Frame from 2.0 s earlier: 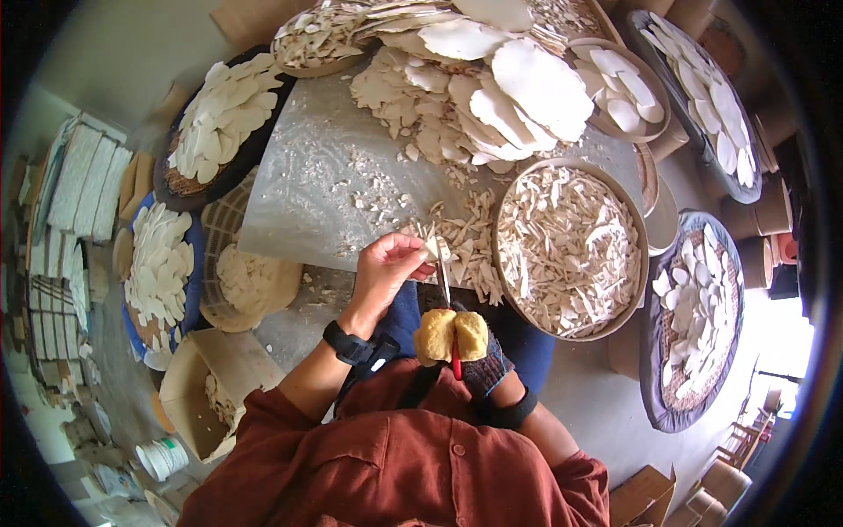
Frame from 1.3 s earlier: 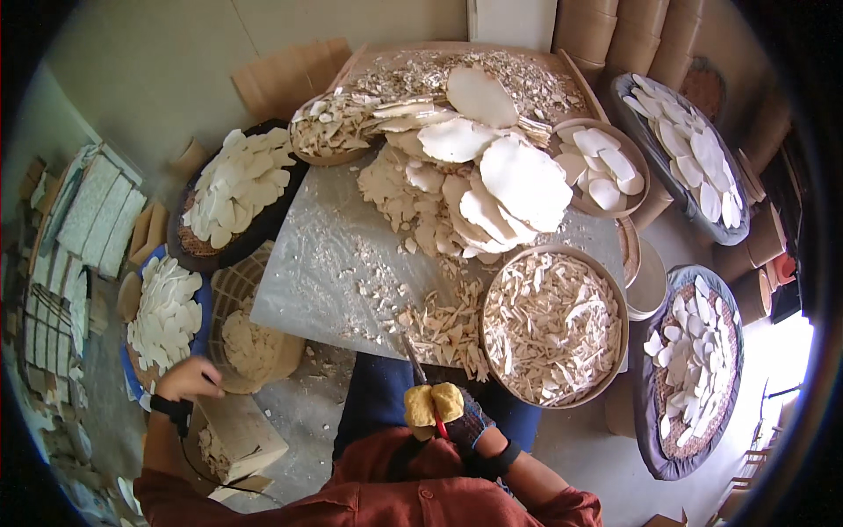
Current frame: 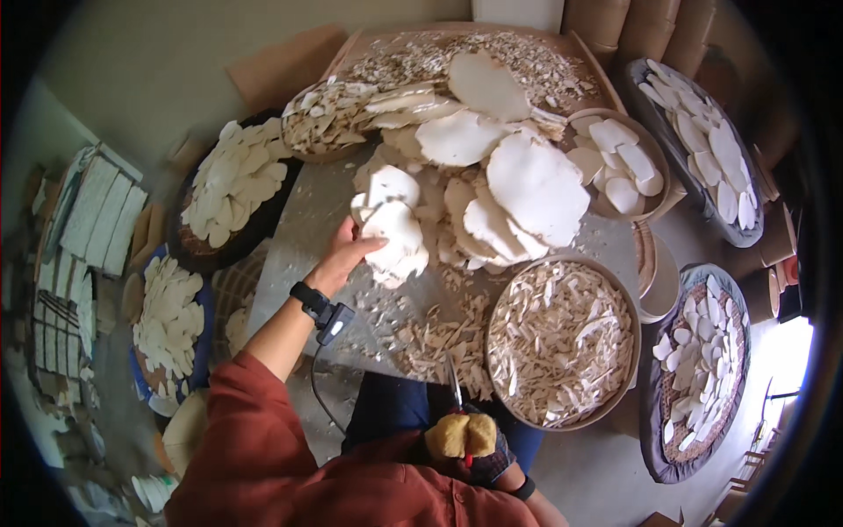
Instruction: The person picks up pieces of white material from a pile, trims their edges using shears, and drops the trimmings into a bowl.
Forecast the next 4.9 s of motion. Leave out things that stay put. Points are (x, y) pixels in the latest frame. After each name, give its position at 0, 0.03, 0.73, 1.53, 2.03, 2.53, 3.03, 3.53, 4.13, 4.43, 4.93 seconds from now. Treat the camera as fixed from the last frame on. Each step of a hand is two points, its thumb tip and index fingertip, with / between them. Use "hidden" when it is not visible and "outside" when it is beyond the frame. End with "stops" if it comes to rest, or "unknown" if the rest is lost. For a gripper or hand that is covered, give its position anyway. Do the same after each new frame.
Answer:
shears with yellow padded red handles: (462, 422) (461, 422) (447, 445) (457, 419) (454, 420) (446, 421) (446, 413) (445, 414) (436, 411) (432, 403) (449, 401)
small stack of white slices: (390, 227) (388, 237) (396, 266) (387, 268) stops
rough-edged white slice: (394, 242) (391, 253) (400, 282) (427, 342) (430, 343) (430, 345) (439, 338) (410, 310) (423, 344) (423, 337) (414, 348)
smooth oval white slice: (394, 187) (396, 197) (412, 247) stops
left hand: (385, 241)/(379, 215) (382, 252)/(375, 222) (385, 297)/(372, 261) (409, 355)/(400, 319) (415, 358)/(403, 319) (415, 357)/(407, 319) (413, 342)/(413, 315) (378, 319)/(383, 297) (399, 364)/(414, 369) (398, 356)/(413, 360) (397, 351)/(399, 330)
right hand: (437, 457)/(437, 435) (438, 456)/(438, 434) (437, 459)/(440, 435) (456, 425)/(440, 416) (462, 419)/(440, 414) (445, 425)/(430, 418) (456, 410)/(436, 403) (449, 414)/(429, 414) (449, 403)/(424, 399) (430, 415)/(413, 403) (443, 410)/(430, 396)

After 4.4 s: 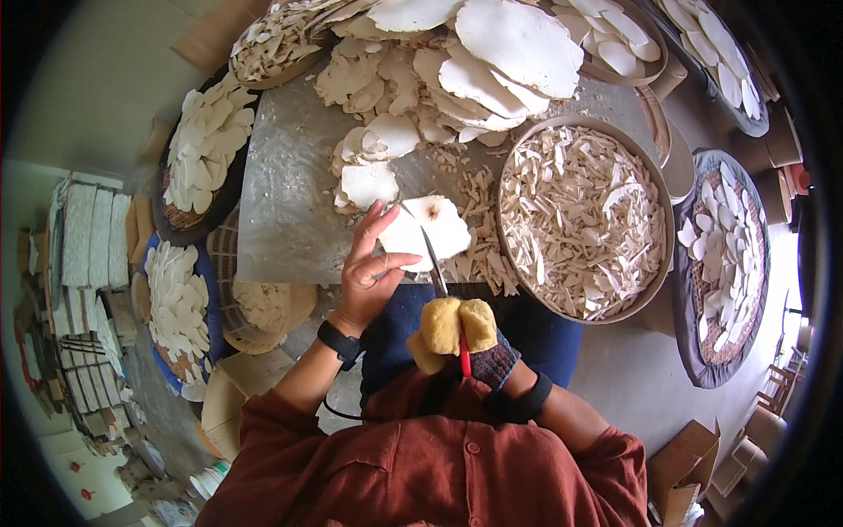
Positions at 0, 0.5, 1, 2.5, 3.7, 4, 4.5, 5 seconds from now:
shears with yellow padded red handles: (450, 311) (470, 305) (466, 312) (459, 317) (449, 347) (407, 394) (472, 337) (465, 310)
rough-edged white slice: (423, 232) (415, 247) (424, 252) (430, 269) (250, 281) hidden hidden hidden
white half slice with a brown spot: hidden (438, 218) (438, 218) (438, 218) (438, 218) (437, 222) (397, 189) (454, 243)
left hand: (400, 261)/(416, 261) (396, 253)/(394, 229) (408, 256)/(389, 228) (424, 267)/(418, 233) (253, 275)/(244, 252) (407, 249)/(425, 221) (382, 195)/(392, 194) (436, 256)/(432, 221)
right hand: (450, 326)/(428, 315) (464, 317)/(446, 303) (465, 326)/(447, 313) (440, 345)/(433, 327) (444, 359)/(441, 348) (414, 406)/(398, 378) (475, 328)/(458, 325) (448, 335)/(440, 315)

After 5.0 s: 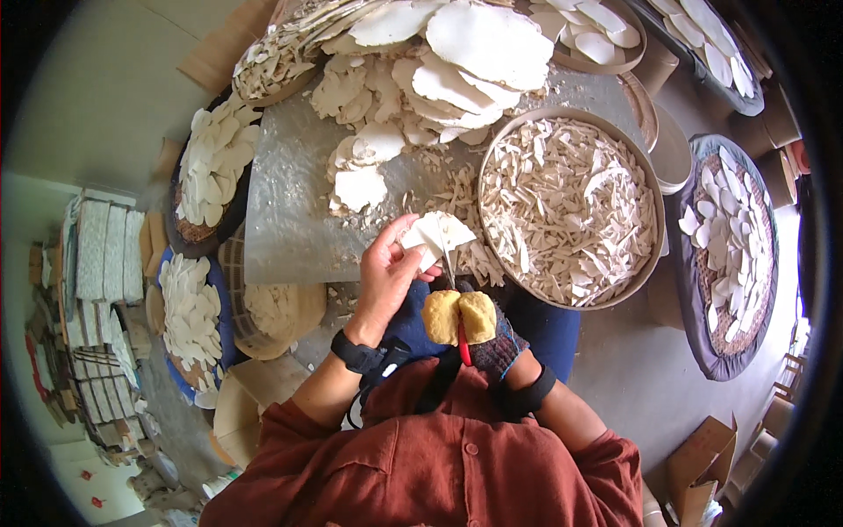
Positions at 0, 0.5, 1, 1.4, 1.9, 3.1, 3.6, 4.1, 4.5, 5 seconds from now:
shears with yellow padded red handles: (456, 303) (453, 309) (461, 299) (460, 312) (454, 304) (415, 371) (446, 348) (457, 323) (455, 320) (462, 323)
white half slice with a brown spot: (437, 236) (421, 251) (420, 241) (425, 248) (421, 263) hidden hidden hidden hidden hidden
small jagged white fragment: hidden hidden hidden hidden hidden hidden (398, 227) (436, 242) (432, 252) (401, 254)
left hand: (422, 250)/(418, 218) (422, 254)/(420, 229) (418, 247)/(413, 221) (417, 245)/(423, 228) (414, 258)/(418, 236) (411, 230)/(419, 220) (385, 214)/(385, 215) (412, 247)/(413, 241) (413, 251)/(415, 248) (387, 251)/(391, 247)
right hand: (439, 328)/(431, 309) (434, 339)/(431, 322) (454, 313)/(439, 300) (444, 331)/(435, 320) (445, 318)/(430, 309) (415, 377)/(405, 358) (441, 365)/(436, 346) (460, 327)/(441, 321) (442, 347)/(437, 331) (460, 334)/(448, 328)

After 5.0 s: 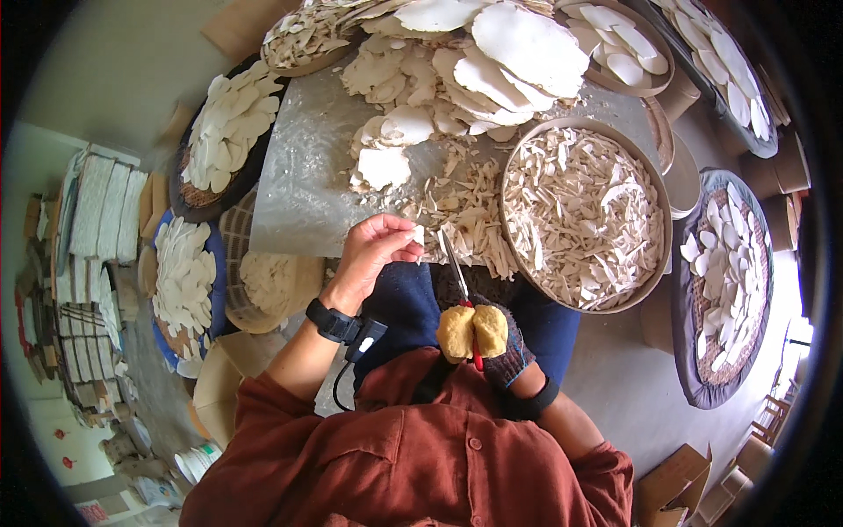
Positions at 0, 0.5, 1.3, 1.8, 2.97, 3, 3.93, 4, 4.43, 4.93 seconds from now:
shears with yellow padded red handles: (469, 314) (447, 333) (423, 354) (456, 322) (467, 299) (467, 298) (426, 314) (430, 314) (474, 296) (484, 300)
small white chip: hidden hidden (390, 130) (416, 216) (440, 242) (439, 242) hidden hidden hidden hidden
smooth oval white slice: (407, 125) (407, 125) (407, 125) (407, 125) (407, 125) (407, 125) (407, 125) (410, 128) (400, 187) (450, 246)
left hand: (404, 232)/(408, 230) (351, 205)/(355, 186) (393, 133)/(379, 128) (408, 219)/(405, 212) (430, 238)/(434, 229) (430, 237)/(433, 229) (364, 165)/(362, 143) (405, 148)/(401, 119) (385, 184)/(391, 170) (446, 249)/(434, 207)
right hand: (466, 324)/(454, 317) (440, 351)/(436, 332) (428, 366)/(422, 343) (455, 345)/(434, 330) (461, 314)/(448, 300) (465, 310)/(448, 298) (428, 339)/(424, 310) (429, 341)/(424, 312) (483, 308)/(459, 302) (475, 307)/(465, 292)

